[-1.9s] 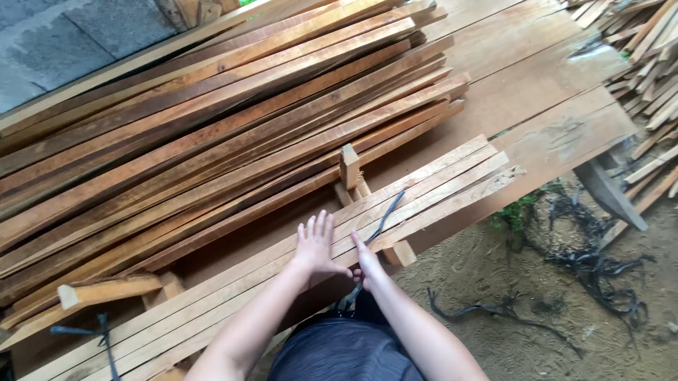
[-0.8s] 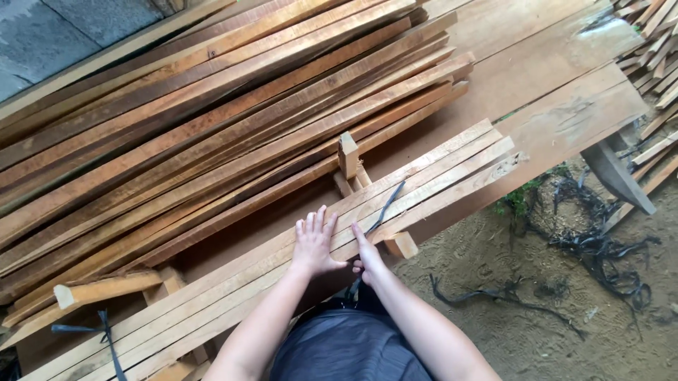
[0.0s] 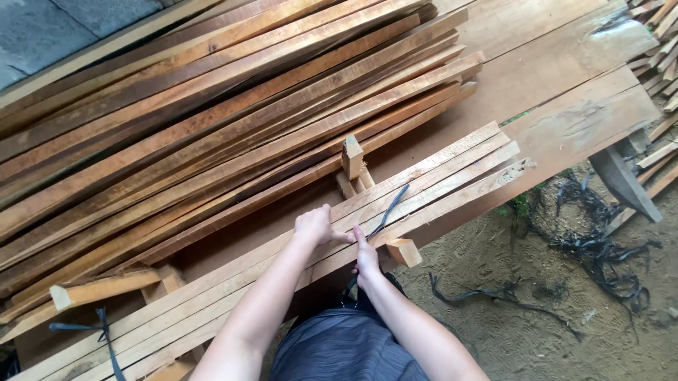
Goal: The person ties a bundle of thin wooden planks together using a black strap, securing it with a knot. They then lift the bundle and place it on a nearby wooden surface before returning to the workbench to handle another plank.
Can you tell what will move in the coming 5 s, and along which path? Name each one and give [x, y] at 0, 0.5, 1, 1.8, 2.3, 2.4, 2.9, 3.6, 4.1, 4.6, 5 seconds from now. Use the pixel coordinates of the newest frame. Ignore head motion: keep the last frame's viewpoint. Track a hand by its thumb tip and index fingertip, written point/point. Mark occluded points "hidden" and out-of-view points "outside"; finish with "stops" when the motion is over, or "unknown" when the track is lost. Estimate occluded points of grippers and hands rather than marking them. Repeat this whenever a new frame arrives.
bundle of pale wooden planks: [242, 286] [238, 281] [237, 284] [245, 281] [251, 270] [251, 270] [251, 270] [242, 274] [235, 283] [224, 282] [224, 282]
black tying strap: [375, 231] [373, 228] [373, 231] [371, 230] [383, 231] [385, 235] [389, 276] [354, 252] [352, 281] [326, 174] [316, 183]
left hand: [341, 238]/[327, 218] [346, 221]/[324, 221] [348, 222]/[324, 218] [332, 267]/[327, 219] [331, 259]/[324, 216] [332, 259]/[323, 216] [335, 257]/[323, 218] [328, 230]/[315, 217] [330, 208]/[317, 218] [332, 176]/[337, 191] [324, 185]/[335, 191]
right hand: [357, 226]/[357, 241] [355, 223]/[357, 240] [356, 223]/[359, 240] [355, 225]/[358, 245] [387, 250]/[377, 256] [389, 255]/[380, 261] [396, 296]/[394, 298] [354, 259]/[355, 255] [347, 255]/[351, 255] [345, 259]/[349, 261] [354, 258]/[354, 270]

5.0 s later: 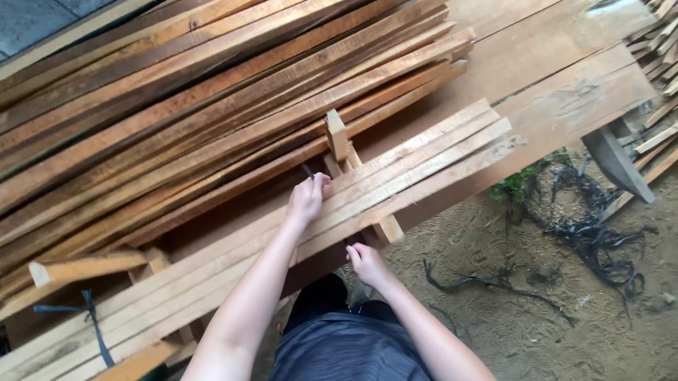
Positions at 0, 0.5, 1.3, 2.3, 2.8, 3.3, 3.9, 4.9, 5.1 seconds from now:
black tying strap: [311, 175] [331, 214] [312, 183] [308, 181] [313, 183] [315, 182] [315, 184] [307, 169] [304, 172]
left hand: [319, 177]/[330, 183] [316, 185]/[327, 187] [318, 204]/[313, 210] [315, 184]/[320, 192] [316, 184]/[317, 195] [321, 189]/[322, 189] [313, 186]/[317, 187] [306, 176]/[305, 176] [306, 177]/[308, 178]
right hand: [349, 250]/[349, 262] [334, 204]/[329, 216] [316, 205]/[310, 198] [314, 195]/[308, 198] [315, 191]/[309, 196] [325, 185]/[317, 189] [315, 188]/[311, 187] [316, 174]/[314, 170] [312, 177]/[310, 173]

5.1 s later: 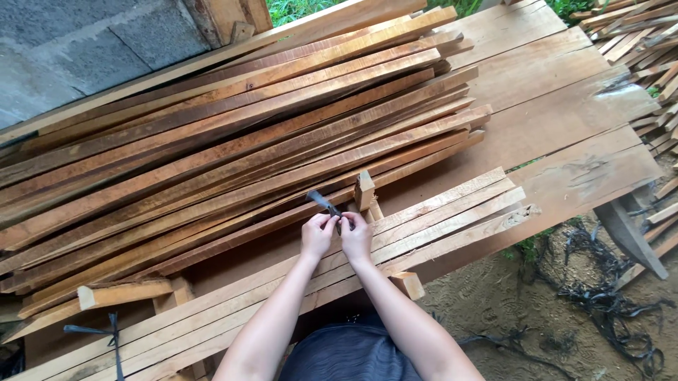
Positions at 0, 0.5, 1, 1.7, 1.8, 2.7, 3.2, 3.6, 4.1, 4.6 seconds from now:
black tying strap: [336, 214] [339, 216] [339, 213] [339, 217] [338, 218] [340, 220] [341, 223] [339, 215] [341, 236] [347, 235]
left hand: [337, 218]/[339, 220] [328, 213]/[336, 216] [333, 205]/[341, 208] [344, 219]/[344, 222] [344, 220]/[344, 221] [343, 224]/[342, 225] [344, 219]/[342, 220] [341, 213]/[344, 216] [335, 218]/[338, 219] [348, 220]/[355, 230]
right hand: [344, 220]/[341, 216] [337, 222]/[337, 223] [341, 220]/[337, 222] [346, 217]/[342, 220] [345, 217]/[342, 219] [349, 230]/[344, 227] [346, 233]/[342, 228] [343, 222]/[338, 225] [346, 257]/[349, 265] [349, 256]/[354, 261]

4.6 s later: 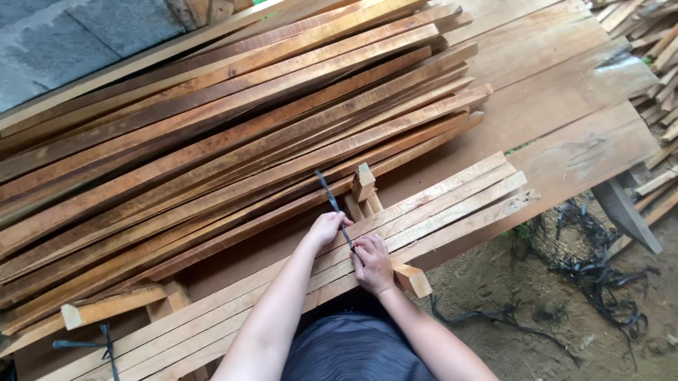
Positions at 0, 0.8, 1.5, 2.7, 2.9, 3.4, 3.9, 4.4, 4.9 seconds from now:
black tying strap: [344, 230] [343, 227] [347, 228] [343, 229] [343, 230] [336, 214] [331, 208] [334, 217] [338, 223]
left hand: [344, 214]/[351, 224] [334, 205]/[341, 214] [349, 228]/[348, 225] [335, 211]/[342, 218] [333, 210]/[341, 219] [335, 212]/[343, 220] [332, 207]/[338, 215] [333, 210]/[340, 217] [336, 215]/[344, 223]
right hand: [349, 251]/[354, 255] [346, 246]/[348, 252] [347, 242]/[349, 248] [346, 243]/[348, 248] [346, 247]/[347, 252] [344, 216]/[339, 229] [339, 205]/[335, 218] [341, 231]/[338, 224] [347, 234]/[345, 233]

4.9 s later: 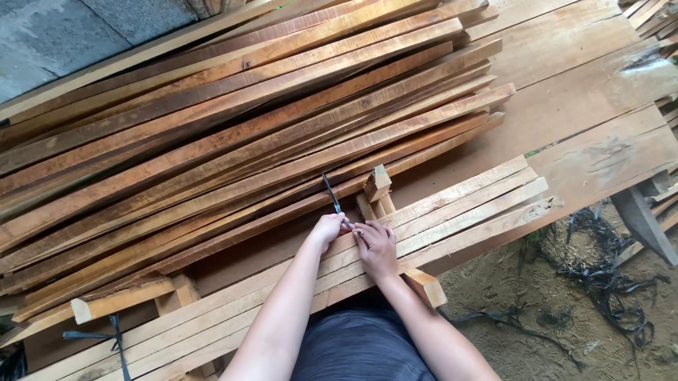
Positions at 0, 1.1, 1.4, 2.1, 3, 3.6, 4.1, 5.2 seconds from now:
black tying strap: [343, 220] [344, 214] [345, 213] [349, 210] [353, 209] [352, 209] [350, 215] [349, 218]
right hand: [352, 232]/[350, 232] [348, 225]/[343, 226] [349, 214]/[353, 214] [349, 216]/[343, 218] [351, 209]/[347, 215] [347, 212]/[351, 212] [351, 218]/[347, 217] [350, 234]/[358, 244]

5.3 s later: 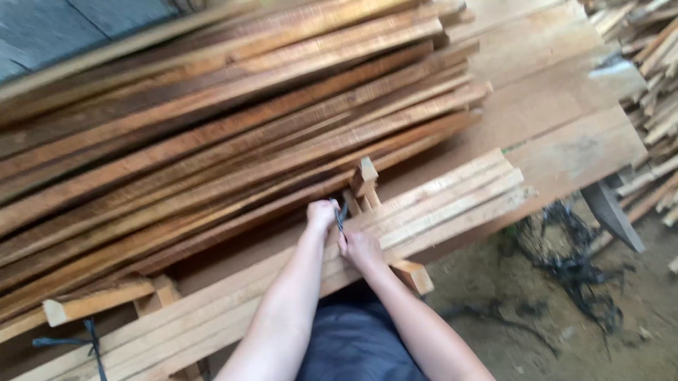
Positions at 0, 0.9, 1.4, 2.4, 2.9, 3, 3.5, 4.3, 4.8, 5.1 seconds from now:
black tying strap: [340, 218] [341, 215] [347, 225] [354, 208] stops
left hand: [338, 204]/[336, 209] [336, 197]/[338, 201] [347, 219]/[347, 218] [306, 297]/[271, 261] [293, 305]/[275, 255] [294, 305]/[275, 257] [291, 314]/[256, 274] [273, 315]/[246, 280] [253, 310]/[267, 318] [240, 320]/[250, 308]
right hand: [341, 235]/[348, 245] [338, 226]/[349, 217] [342, 199]/[341, 209] [327, 266]/[336, 232] [331, 269]/[341, 230] [330, 270]/[340, 230] [330, 272]/[338, 234] [313, 273]/[317, 236] [274, 267]/[299, 246] [259, 273]/[281, 247]

